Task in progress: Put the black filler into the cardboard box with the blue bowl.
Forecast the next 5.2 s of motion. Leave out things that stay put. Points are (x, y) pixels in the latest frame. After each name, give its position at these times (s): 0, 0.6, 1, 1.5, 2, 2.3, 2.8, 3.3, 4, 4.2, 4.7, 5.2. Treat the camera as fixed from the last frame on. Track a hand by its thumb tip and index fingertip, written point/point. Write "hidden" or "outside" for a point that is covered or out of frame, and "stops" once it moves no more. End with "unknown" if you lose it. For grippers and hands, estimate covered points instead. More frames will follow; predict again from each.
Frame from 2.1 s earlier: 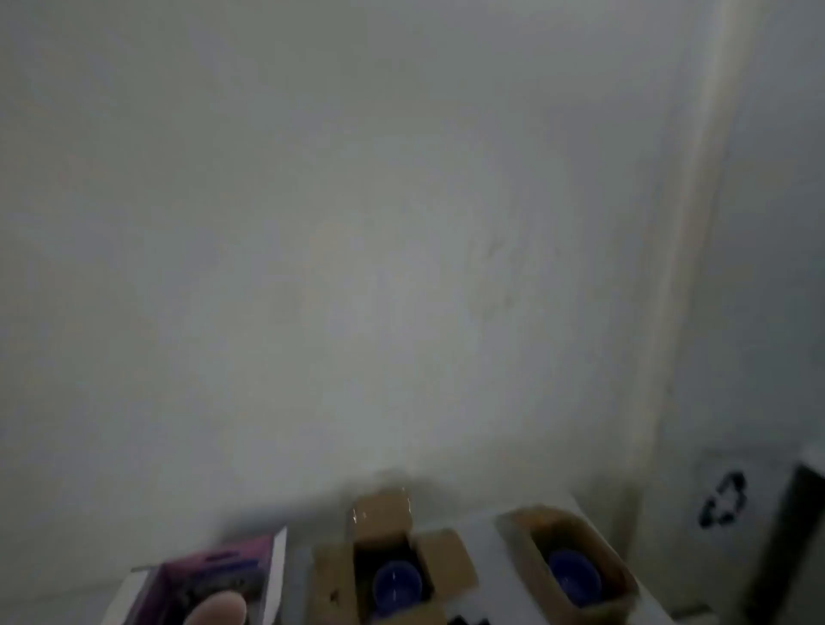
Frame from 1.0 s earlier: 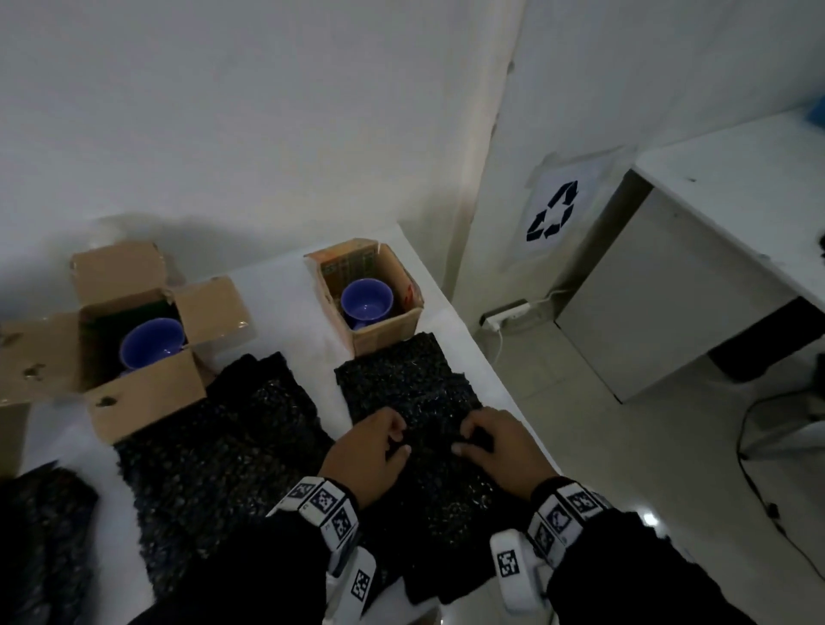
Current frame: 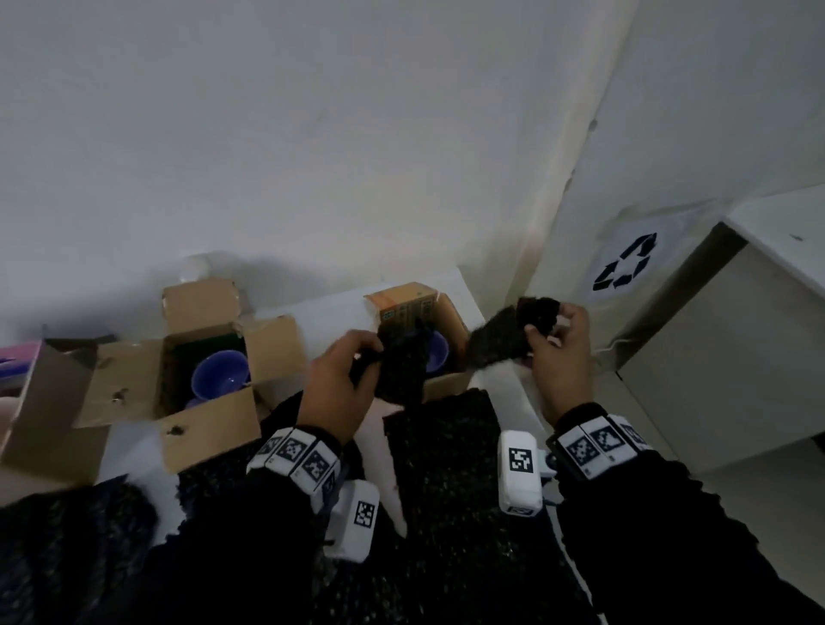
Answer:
small black bubble wrap piece: (512, 331) (419, 322) (415, 326) (413, 326) (417, 324) (414, 323) (413, 318) (413, 318) hidden hidden hidden hidden
small black bubble wrap piece: (401, 362) (398, 323) (400, 330) (398, 332) (400, 333) (398, 333) hidden hidden hidden hidden hidden hidden
small black bubble wrap piece: hidden hidden hidden hidden hidden hidden hidden (453, 426) (491, 424) (499, 404) (476, 398) (454, 318)
left hand: (375, 362)/(381, 346) (393, 337)/(392, 330) (387, 339)/(385, 334) (387, 333)/(375, 345) (394, 340)/(393, 318) (394, 336)/(380, 347) (411, 367)/(392, 350) (407, 421)/(407, 379) (480, 464)/(468, 439) (483, 464)/(470, 416) (442, 412)/(433, 409) (448, 431)/(446, 419)
right hand: (528, 329)/(547, 311) (446, 329)/(433, 318) (441, 341)/(434, 322) (436, 332)/(442, 325) (446, 319)/(431, 303) (441, 322)/(436, 321) (436, 325)/(439, 330) (446, 453)/(470, 427) (485, 436)/(499, 429) (485, 420)/(496, 379) (460, 421)/(466, 383) (470, 302)/(462, 302)

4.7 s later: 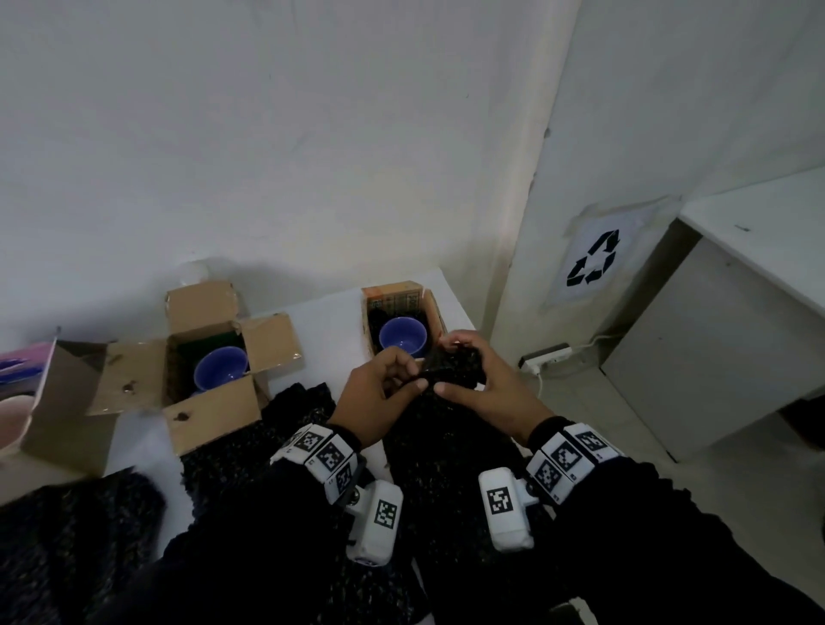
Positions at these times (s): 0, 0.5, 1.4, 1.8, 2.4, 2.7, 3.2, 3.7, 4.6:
small black bubble wrap piece: (452, 367) (433, 304) (413, 315) (412, 312) (411, 307) (411, 307) (411, 307) hidden hidden
small black bubble wrap piece: hidden (422, 391) (407, 392) (387, 375) (396, 362) (406, 360) (416, 350) (416, 350) hidden
left hand: (422, 382)/(414, 379) (431, 404)/(429, 394) (395, 389)/(410, 388) (389, 375)/(385, 355) (371, 344)/(383, 330) (393, 355)/(393, 347) (399, 361)/(410, 357) (404, 359)/(396, 348) (413, 377)/(400, 375)
right hand: (439, 387)/(442, 353) (446, 289)/(439, 288) (425, 315)/(413, 308) (410, 311)/(416, 314) (406, 375)/(405, 359) (416, 346)/(422, 340) (438, 338)/(420, 339) (441, 342)/(429, 328) (416, 357)/(436, 360)

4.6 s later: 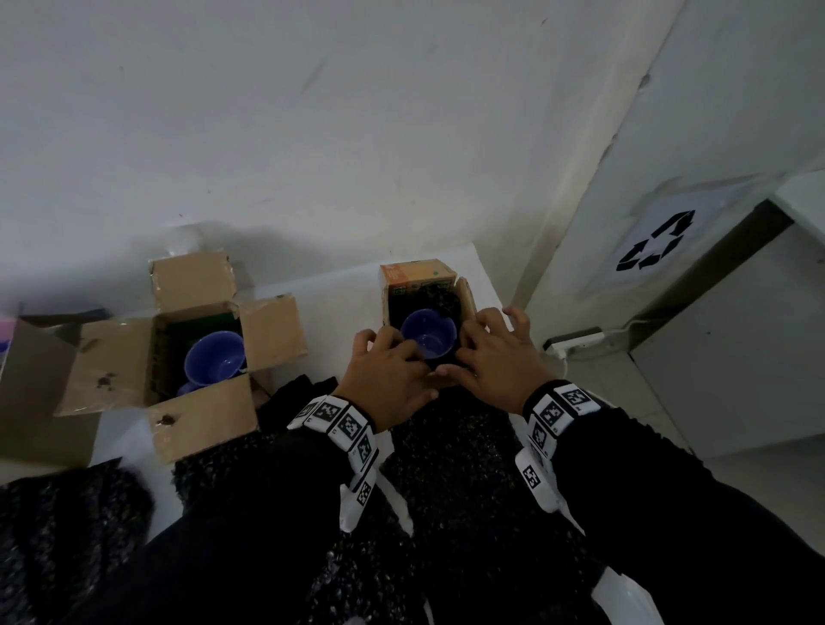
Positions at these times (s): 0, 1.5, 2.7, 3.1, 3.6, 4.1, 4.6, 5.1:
black bubble wrap piece: (451, 432) (451, 432) (470, 437) (457, 430) (429, 321) (398, 299) (402, 322) (401, 325)
left hand: (438, 391)/(422, 382) (424, 334)/(403, 317) (437, 434)/(459, 405) (442, 428)/(418, 433) (381, 370)/(400, 358) (417, 380)/(409, 369) (407, 365)/(395, 374) (409, 374)/(402, 370)
right hand: (443, 365)/(466, 365) (437, 333)/(445, 316) (500, 474)/(498, 457) (477, 414)/(474, 408) (476, 285)/(462, 281) (404, 309)/(391, 310) (414, 315)/(391, 298) (410, 327)/(397, 320)

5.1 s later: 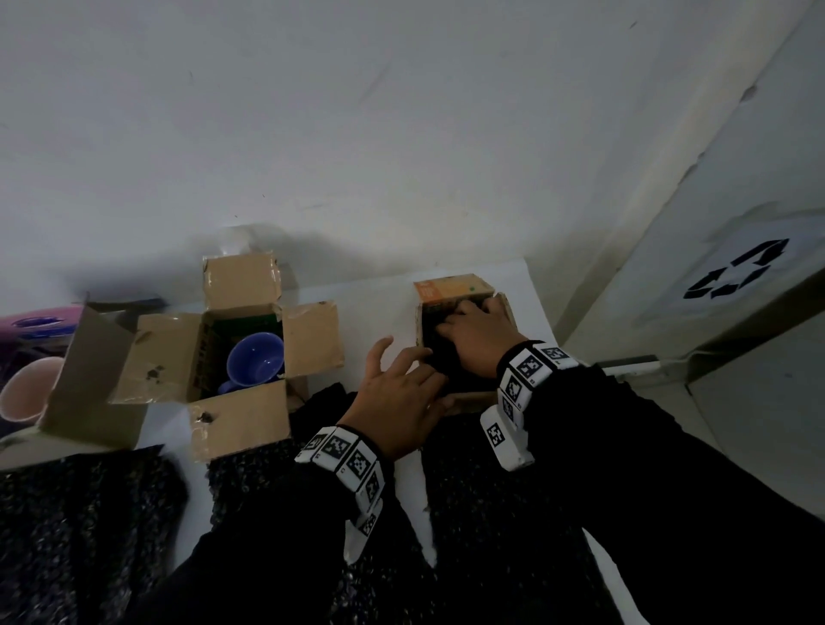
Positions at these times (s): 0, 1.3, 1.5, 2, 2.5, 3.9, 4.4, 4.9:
black bubble wrap piece: (470, 470) (470, 470) (470, 470) (470, 470) (470, 470) (470, 470) (499, 492) (516, 490)
left hand: (446, 397)/(438, 392) (408, 351)/(428, 353) (404, 359)/(423, 360) (400, 374)/(418, 370) (460, 431)/(436, 405) (439, 438)/(447, 390) (474, 509)/(500, 433) (487, 479)/(489, 434)
right hand: (450, 345)/(437, 336) (445, 393)/(440, 371) (442, 393)/(441, 388) (448, 394)/(450, 393) (480, 402)/(509, 400) (509, 501)/(539, 481) (524, 520)/(509, 491) (523, 527)/(546, 487)

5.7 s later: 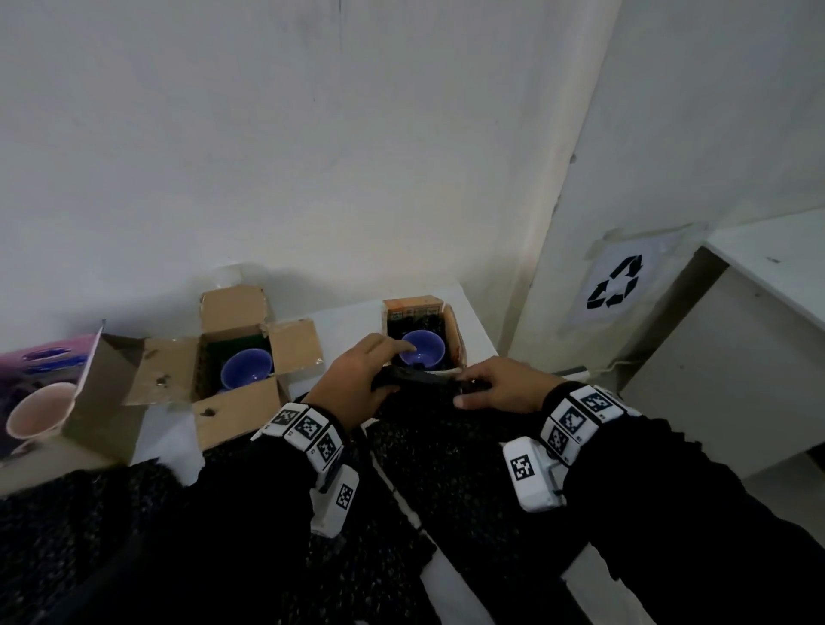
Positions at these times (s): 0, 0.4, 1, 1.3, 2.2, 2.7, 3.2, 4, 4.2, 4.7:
black bubble wrap piece: (425, 389) (448, 325) (443, 355) (444, 361) (429, 335) (434, 336) (443, 348) hidden hidden hidden
left hand: (392, 386)/(411, 353) (393, 369)/(415, 355) (431, 370)/(422, 381) (425, 373)/(426, 373) (428, 380)/(424, 371) (424, 376)/(421, 376) (419, 373)/(411, 380) (420, 376)/(412, 377) (420, 375)/(412, 379) (411, 369)/(405, 376)
right hand: (454, 400)/(455, 392) (472, 321)/(458, 320) (440, 356)/(451, 360) (446, 358)/(448, 341) (421, 349)/(443, 336) (437, 349)/(447, 344) (445, 331)/(445, 337) (443, 343)/(438, 329) (447, 329)/(438, 332) (434, 340)/(441, 334)

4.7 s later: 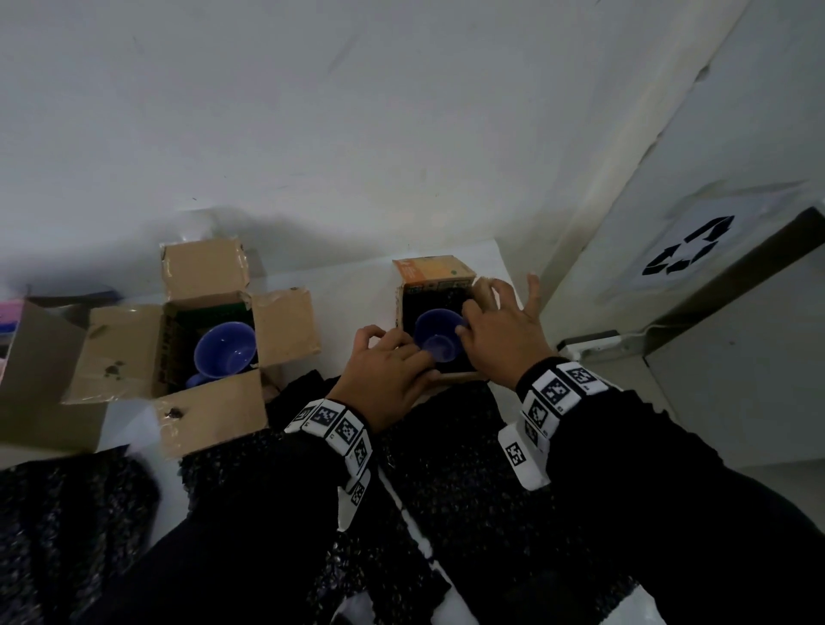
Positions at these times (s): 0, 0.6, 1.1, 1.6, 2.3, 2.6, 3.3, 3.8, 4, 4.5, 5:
black bubble wrap sheet: (490, 503) (490, 503) (490, 503) (490, 503) (490, 503) (490, 503) (491, 560) (505, 448) (491, 346) (460, 248) (440, 313)
left hand: (432, 370)/(425, 373) (415, 391)/(411, 388) (429, 384)/(414, 394) (436, 351)/(423, 310) (442, 368)/(415, 345) (429, 386)/(407, 374) (437, 442)/(409, 374) (416, 340)/(388, 340) (387, 216)/(374, 217) (407, 292)/(406, 277) (417, 370)/(414, 369)
right hand: (463, 326)/(472, 317) (492, 392)/(473, 382) (441, 373)/(470, 374) (444, 339)/(446, 301) (445, 323)/(445, 307) (455, 344)/(473, 347) (485, 441)/(480, 426) (514, 315)/(520, 322) (527, 217)/(517, 220) (470, 281)/(491, 237) (481, 372)/(478, 370)

